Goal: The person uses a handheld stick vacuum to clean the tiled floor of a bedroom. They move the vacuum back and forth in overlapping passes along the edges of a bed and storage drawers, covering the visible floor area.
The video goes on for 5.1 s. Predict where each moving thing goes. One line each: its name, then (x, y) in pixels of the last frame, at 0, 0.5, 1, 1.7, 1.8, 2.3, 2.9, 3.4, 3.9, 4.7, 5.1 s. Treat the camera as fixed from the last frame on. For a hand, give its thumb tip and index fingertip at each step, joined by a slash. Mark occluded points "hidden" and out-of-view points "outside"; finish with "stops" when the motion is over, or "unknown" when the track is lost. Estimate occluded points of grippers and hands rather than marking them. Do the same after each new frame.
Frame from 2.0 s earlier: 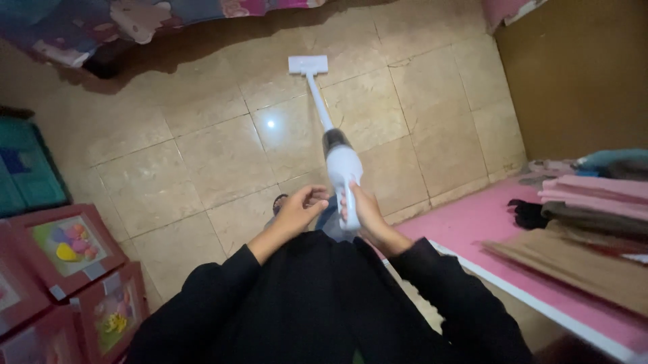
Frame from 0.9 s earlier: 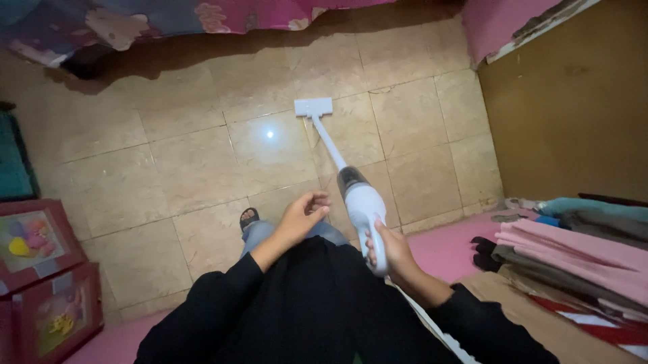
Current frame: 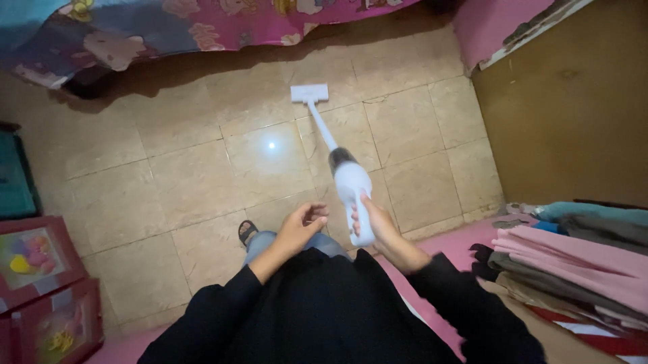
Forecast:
white stick vacuum cleaner: (342, 162) (351, 194) (336, 143) (335, 130) (331, 133) (335, 94) (404, 103) (457, 149) (465, 114) (471, 130) (483, 72)
left hand: (327, 218)/(323, 206) (330, 218)/(328, 206) (323, 209)/(323, 198) (295, 147)/(301, 137) (292, 143)/(300, 134) (296, 132)/(304, 124) (372, 147)/(374, 138) (423, 159)/(426, 151) (431, 156)/(430, 148) (458, 169)/(453, 170) (464, 109)/(462, 110)
right hand: (361, 194)/(352, 208) (370, 228)/(358, 244) (343, 174)/(332, 188) (346, 169)/(333, 184) (340, 171)/(328, 187) (337, 127)/(323, 139) (411, 138)/(401, 151) (468, 190)/(449, 200) (464, 145)/(446, 155) (471, 164)/(450, 174) (479, 100)/(462, 111)

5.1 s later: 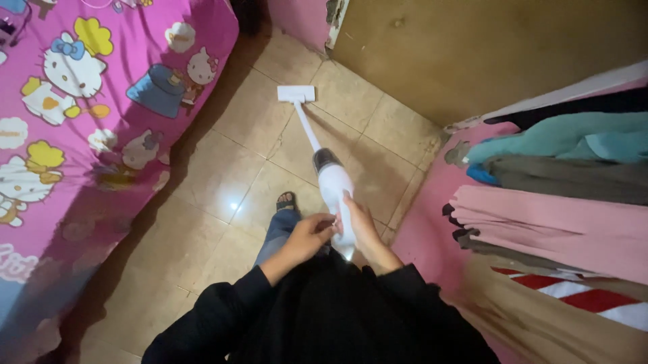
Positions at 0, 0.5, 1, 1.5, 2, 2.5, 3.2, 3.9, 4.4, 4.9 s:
white stick vacuum cleaner: (326, 163) (320, 117) (336, 151) (331, 122) (347, 160) (372, 229) (359, 171) (379, 233) (395, 218) (400, 147)
left hand: (337, 229)/(337, 218) (309, 186)/(308, 180) (339, 199)/(338, 194) (333, 173)/(329, 167) (352, 214)/(344, 205) (389, 290)/(381, 281) (365, 226)/(355, 213) (389, 301)/(381, 294) (393, 273)/(386, 272) (394, 190)/(387, 191)
right hand: (343, 193)/(338, 209) (330, 147)/(324, 163) (345, 190)/(337, 208) (331, 156)/(322, 176) (351, 194)/(343, 212) (389, 271)/(378, 286) (359, 199)/(353, 211) (394, 277)/(379, 290) (396, 258)/(391, 266) (401, 177)/(387, 192)

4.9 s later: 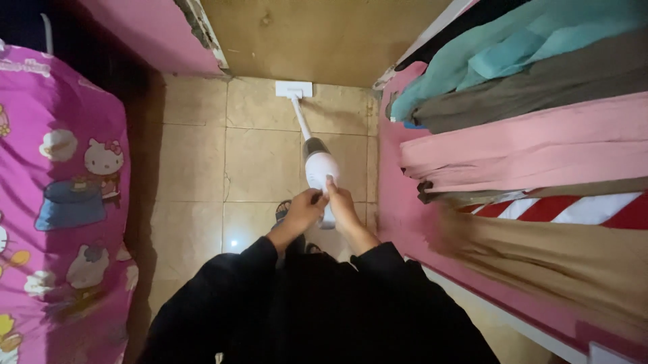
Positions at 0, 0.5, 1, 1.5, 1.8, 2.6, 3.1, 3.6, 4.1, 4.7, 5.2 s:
white stick vacuum cleaner: (315, 150) (339, 170) (365, 153) (382, 167) (403, 199) (388, 172) (383, 225) (336, 209) (315, 214) (320, 261) (265, 260)
left hand: (326, 195)/(324, 197) (360, 222)/(350, 223) (377, 202)/(375, 205) (401, 212)/(393, 211) (448, 250)/(434, 249) (414, 218)/(402, 218) (426, 270)/(422, 274) (379, 246)/(375, 242) (352, 249)/(352, 249) (373, 300)/(373, 300) (309, 307)/(305, 295)
right hand: (330, 177)/(325, 197) (354, 203)/(350, 226) (375, 181)/(371, 204) (398, 193)/(394, 211) (430, 229)/(431, 248) (404, 200)/(399, 213) (422, 254)/(420, 272) (368, 230)/(372, 242) (345, 237)/(350, 249) (363, 281)/(370, 292) (298, 281)/(304, 292)

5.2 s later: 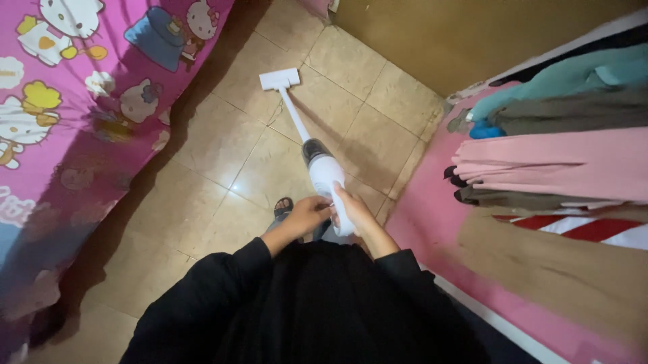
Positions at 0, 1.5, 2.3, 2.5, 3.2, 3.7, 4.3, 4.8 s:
white stick vacuum cleaner: (316, 153) (331, 210) (341, 168) (343, 152) (373, 218) (382, 159) (387, 152) (364, 190)
left hand: (336, 209)/(334, 202) (343, 259)/(335, 254) (332, 229)/(331, 225) (327, 218)/(322, 212) (336, 211)/(332, 206) (350, 201)/(345, 196) (364, 197)/(358, 191) (360, 198)/(354, 192)
right hand: (335, 185)/(331, 201) (358, 251)/(349, 266) (350, 202)/(338, 215) (349, 183)/(338, 196) (392, 268)/(380, 280) (400, 193)/(391, 207) (413, 178)/(409, 195) (411, 217)/(414, 230)

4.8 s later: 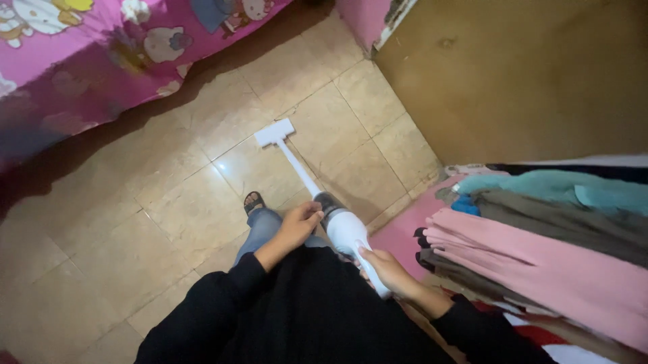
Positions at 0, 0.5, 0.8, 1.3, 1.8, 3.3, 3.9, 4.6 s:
white stick vacuum cleaner: (328, 206) (268, 152) (241, 134) (299, 189) (279, 180) (353, 224) (307, 213) (317, 253)
left hand: (321, 212)/(319, 206) (278, 199)/(278, 194) (262, 194)/(263, 188) (255, 186)/(258, 181) (245, 196)/(246, 191) (335, 265)/(329, 256) (338, 267)/(326, 252) (336, 277)/(328, 252)
right hand: (360, 249)/(359, 264) (296, 185)/(297, 198) (268, 163)/(270, 177) (343, 228)/(340, 240) (314, 218)/(319, 224) (392, 257)/(400, 255) (342, 229)/(348, 242) (365, 270)/(374, 280)

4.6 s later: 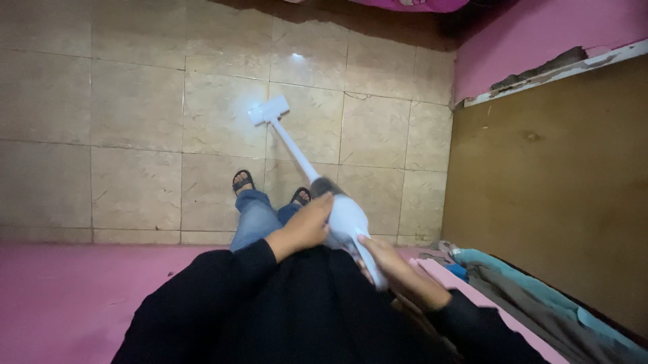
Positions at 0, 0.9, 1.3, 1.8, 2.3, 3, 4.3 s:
white stick vacuum cleaner: (326, 192) (353, 200) (384, 224) (375, 192) (354, 137) (315, 159) (211, 118)
left hand: (328, 223)/(336, 198) (361, 258)/(368, 204) (383, 285)/(400, 229) (376, 242)/(384, 202) (346, 188)/(348, 165) (340, 216)/(332, 221) (180, 137)/(194, 132)
right hand: (356, 237)/(355, 253) (392, 245)/(387, 266) (418, 277)/(407, 297) (395, 240)/(386, 256) (354, 171)/(345, 185) (330, 197)/(326, 210) (234, 165)/(231, 185)

